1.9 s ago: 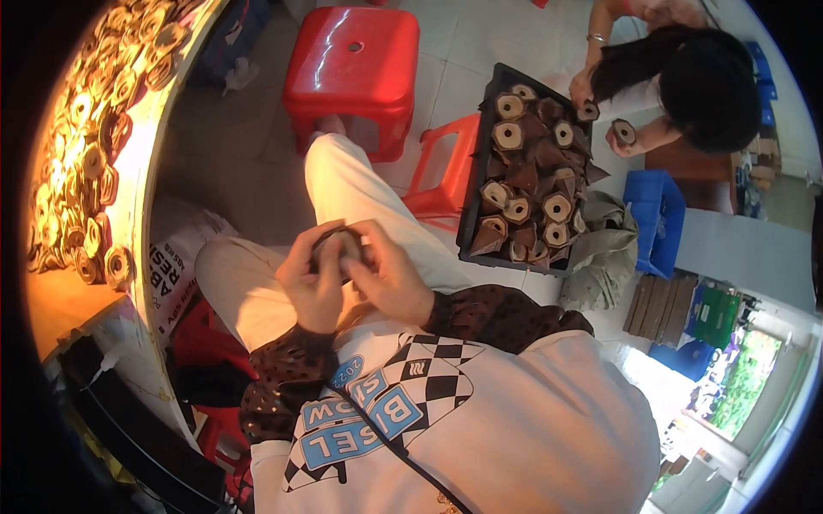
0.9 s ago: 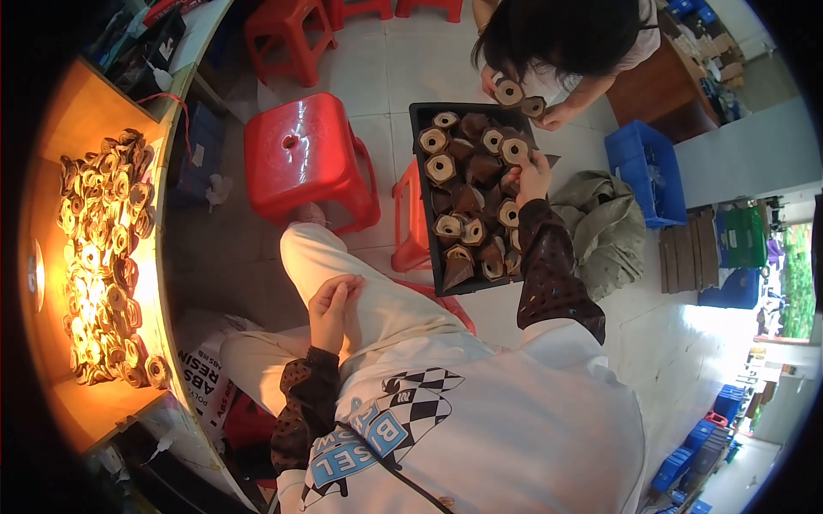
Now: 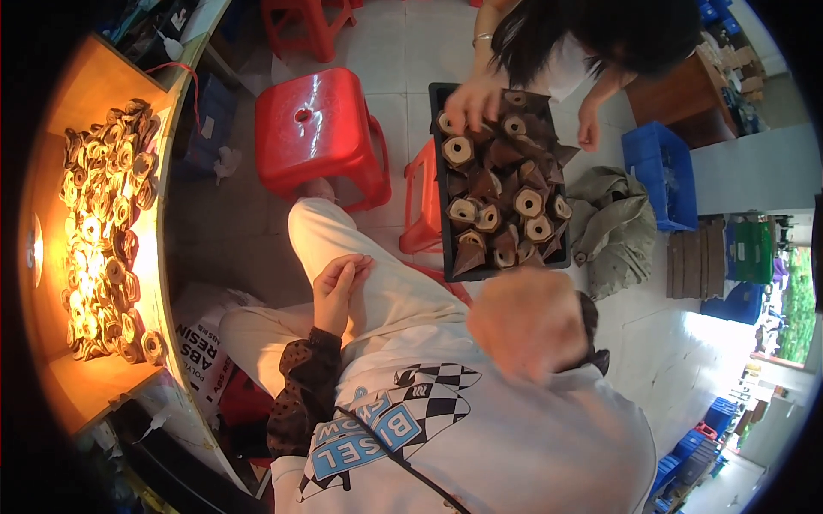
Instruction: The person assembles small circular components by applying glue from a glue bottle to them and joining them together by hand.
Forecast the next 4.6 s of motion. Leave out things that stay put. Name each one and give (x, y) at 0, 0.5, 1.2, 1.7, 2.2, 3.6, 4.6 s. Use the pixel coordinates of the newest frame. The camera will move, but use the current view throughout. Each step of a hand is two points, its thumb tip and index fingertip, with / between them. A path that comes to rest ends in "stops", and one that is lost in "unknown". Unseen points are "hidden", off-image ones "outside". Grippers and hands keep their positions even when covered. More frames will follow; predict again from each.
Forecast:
layered tan ring piece: hidden hidden hidden (102, 219) (114, 259) (99, 210) (106, 223)
left hand: (348, 265)/(359, 258) (321, 299)/(336, 288) (225, 393)/(221, 374) (180, 341)/(174, 327) (133, 325)/(123, 313) (193, 403)/(186, 398) (199, 397)/(196, 393)
right hand: (554, 354)/(522, 371) outside (107, 267)/(110, 262) (95, 216)/(94, 205) (109, 243)/(109, 238) (97, 203)/(94, 195) (96, 215)/(98, 210)

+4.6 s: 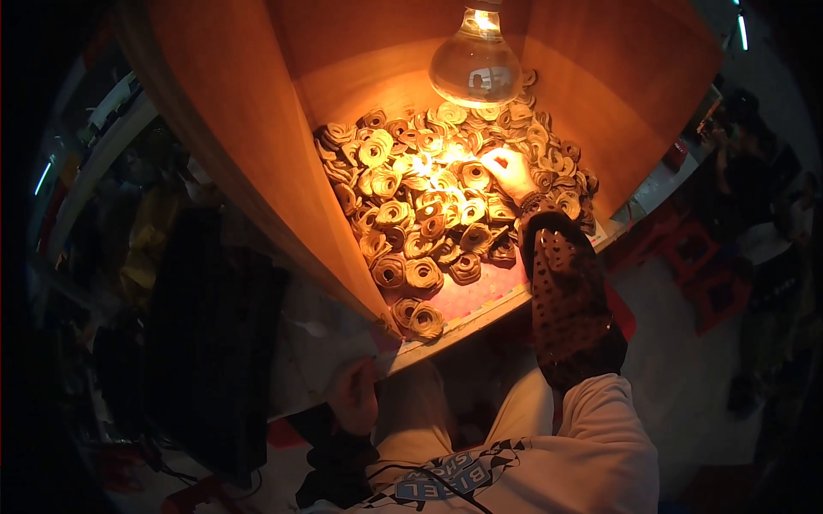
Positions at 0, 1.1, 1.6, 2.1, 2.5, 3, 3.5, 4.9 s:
hollow brown layered cone: hidden (225, 358) (255, 316) (227, 434) (387, 454) (460, 444) (455, 449) (466, 456)
white glue bottle: (310, 329) (310, 329) (310, 329) (326, 329) (442, 423) (549, 454) (536, 452) (527, 446)
left hand: (367, 369)/(367, 362) (226, 397)/(227, 386) (255, 335)/(245, 309) (243, 463)/(212, 391) (398, 478)/(388, 418) (438, 443)/(467, 430) (425, 436)/(457, 433) (441, 450)/(467, 438)
right hand: (482, 160)/(484, 160) (547, 206)/(536, 208) (415, 389)/(414, 387) (329, 330)/(334, 307) (446, 413)/(443, 398) (541, 458)/(549, 443) (538, 448)/(540, 440) (532, 435)/(529, 437)

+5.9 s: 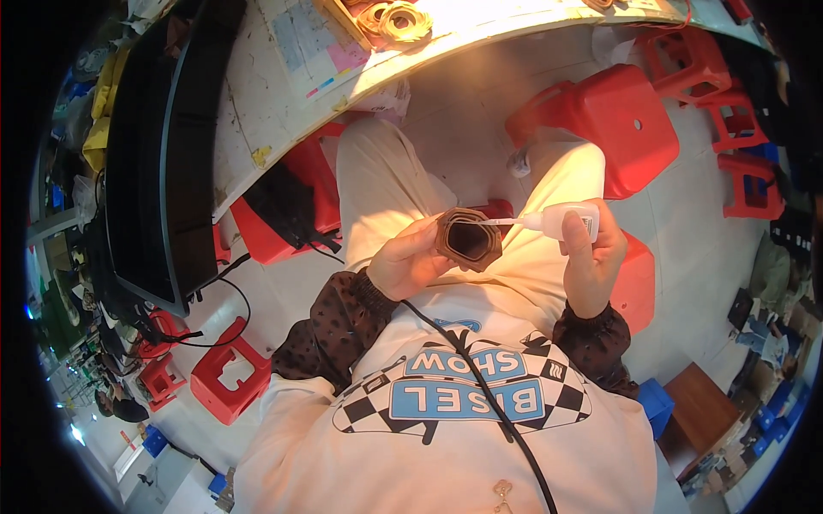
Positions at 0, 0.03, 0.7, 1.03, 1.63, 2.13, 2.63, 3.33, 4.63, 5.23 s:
hollow brown layered cone: (468, 239) (468, 239) (468, 234) (464, 230) (446, 229) (422, 228) (409, 219) (401, 204) (389, 200) (374, 196)
white glue bottle: (566, 221) (566, 221) (572, 217) (577, 210) (561, 195) (549, 188) (554, 194) (561, 198) (560, 199) (562, 193)
left hand: (430, 224)/(473, 215) (430, 224)/(473, 215) (433, 222)/(471, 213) (437, 215)/(468, 211) (423, 212)/(449, 212) (407, 220)/(418, 213) (400, 228)/(398, 212) (399, 232)/(389, 179) (400, 239)/(377, 162) (386, 233)/(359, 149)
right hand: (567, 215)/(562, 221) (567, 215)/(563, 221) (573, 212)/(567, 218) (592, 199)/(567, 208) (583, 182)/(554, 195) (571, 174)/(548, 190) (575, 180)/(550, 195) (582, 185)/(555, 200) (581, 188)/(557, 201) unknown

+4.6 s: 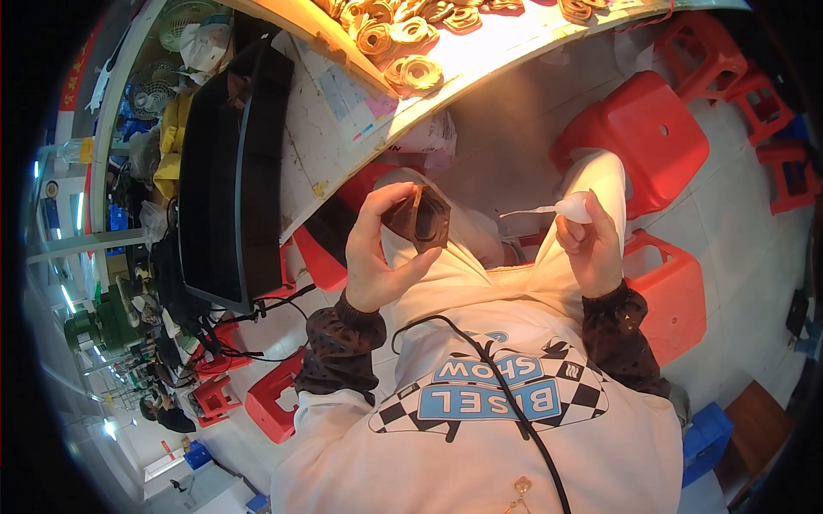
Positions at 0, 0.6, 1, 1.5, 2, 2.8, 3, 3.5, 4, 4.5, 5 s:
hollow brown layered cone: (420, 217) (408, 214) (400, 204) (376, 194) (363, 198) (339, 196) (326, 198) (321, 203) (307, 206) (295, 218) (315, 208)
white glue bottle: (576, 207) (573, 199) (570, 193) (561, 167) (543, 165) (528, 153) (523, 150) (526, 153) (521, 154) (498, 153) (466, 171)
left hand: (433, 251)/(408, 187) (422, 246)/(391, 176) (413, 232)/(374, 172) (406, 225)/(338, 175) (395, 220)/(317, 180) (380, 209)/(287, 186) (369, 208)/(271, 192) (365, 208)/(257, 199) (358, 204)/(251, 203) (349, 199)/(238, 234) (358, 201)/(264, 212)

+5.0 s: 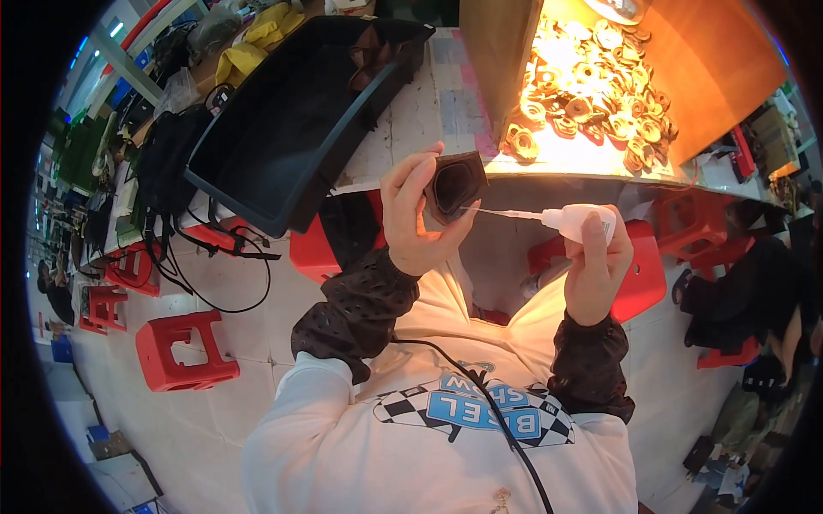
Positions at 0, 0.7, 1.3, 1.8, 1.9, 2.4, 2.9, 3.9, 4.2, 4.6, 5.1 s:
hollow brown layered cone: (455, 185) (463, 186) (467, 185) (467, 184) (467, 184) (470, 180) (472, 181) (473, 181) (474, 181) (469, 180) (465, 179)
white glue bottle: (581, 224) (572, 214) (579, 213) (581, 209) (581, 209) (579, 211) (576, 205) (572, 200) stops
left hand: (471, 202)/(434, 158) (464, 206)/(447, 154) (466, 205)/(452, 154) unknown
right hand: (595, 214)/(575, 218) (579, 208)/(563, 214) (583, 207)/(568, 210) (583, 204)/(571, 207) (583, 203)/(571, 207) (573, 209)/(571, 215) (568, 204)/(567, 210) (563, 199)/(563, 205) (571, 199)/(566, 203) (567, 197)/(565, 202) (564, 195)/(561, 201)

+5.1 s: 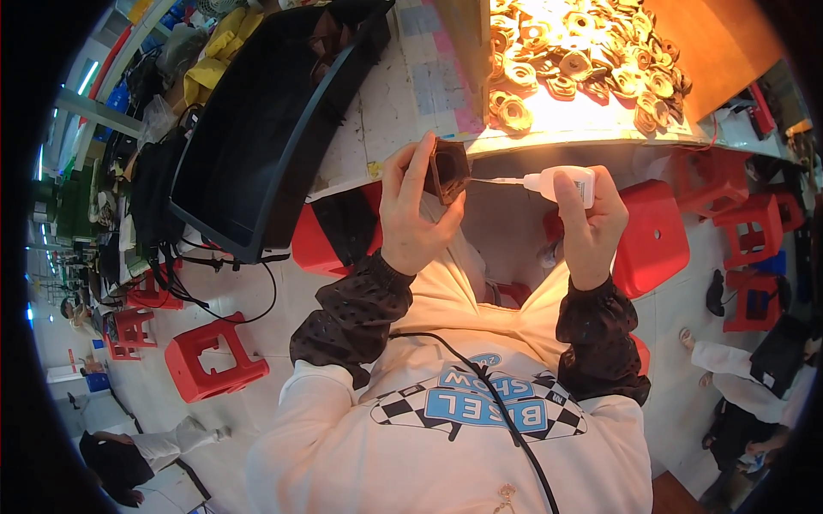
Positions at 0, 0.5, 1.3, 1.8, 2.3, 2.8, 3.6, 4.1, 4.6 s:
hollow brown layered cone: (444, 166) (439, 165) (400, 204) (382, 226) (390, 221) (439, 224) (462, 225) stops
white glue bottle: (563, 185) (553, 189) (442, 156) (416, 86) (398, 79) stops
layered tan ring piece: hidden hidden hidden hidden hidden hidden (603, 43) (561, 116) (557, 113)
right hand: (562, 176)/(559, 183) (568, 178)/(549, 184) (457, 160)/(449, 147) (416, 101)/(428, 91) (414, 116)/(430, 95) (595, 61)/(601, 69) (611, 35)/(610, 40) (569, 114)/(573, 101) (565, 125)/(574, 108)

